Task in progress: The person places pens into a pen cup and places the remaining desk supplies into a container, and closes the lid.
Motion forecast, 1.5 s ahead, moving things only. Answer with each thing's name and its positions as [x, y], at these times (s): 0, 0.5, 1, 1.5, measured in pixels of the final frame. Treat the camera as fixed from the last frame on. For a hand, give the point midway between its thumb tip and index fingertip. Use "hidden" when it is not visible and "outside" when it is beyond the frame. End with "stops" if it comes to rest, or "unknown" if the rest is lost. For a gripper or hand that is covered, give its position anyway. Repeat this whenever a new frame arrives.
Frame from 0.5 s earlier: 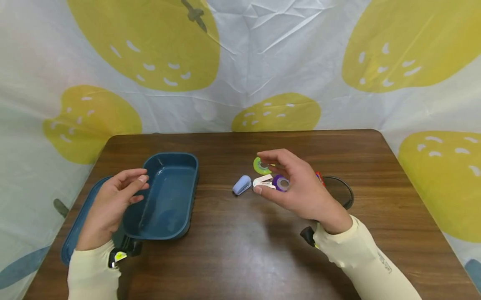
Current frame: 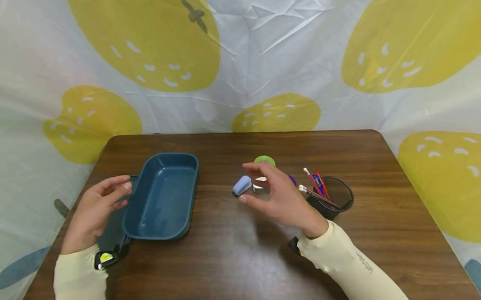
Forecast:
left hand: [142, 178] [142, 187] [146, 190] [146, 191]
right hand: [244, 181] [251, 177] [259, 176] [264, 178]

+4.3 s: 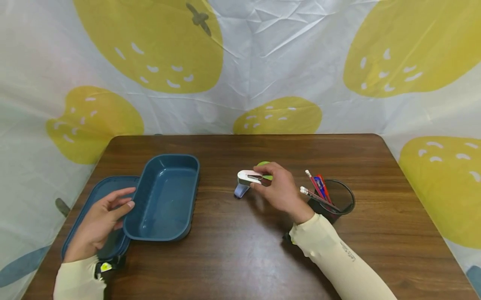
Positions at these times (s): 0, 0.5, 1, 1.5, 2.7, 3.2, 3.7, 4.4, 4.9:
white mini stapler: [250, 178] [234, 178] [217, 179] [199, 180] [153, 207] [158, 215] [158, 213] [164, 212] [164, 212]
right hand: [255, 176] [241, 176] [225, 178] [208, 179] [163, 203] [159, 206] [160, 203] [163, 195] [176, 184]

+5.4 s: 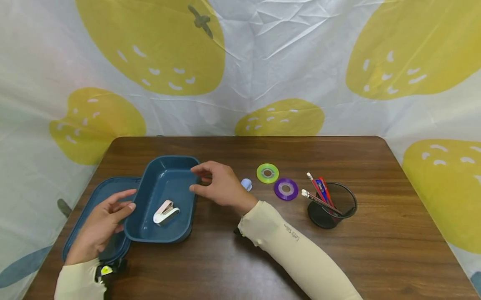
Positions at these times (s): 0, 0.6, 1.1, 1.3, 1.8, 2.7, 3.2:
right hand: [197, 178] [225, 173] [243, 173] [247, 177] [247, 182] stops

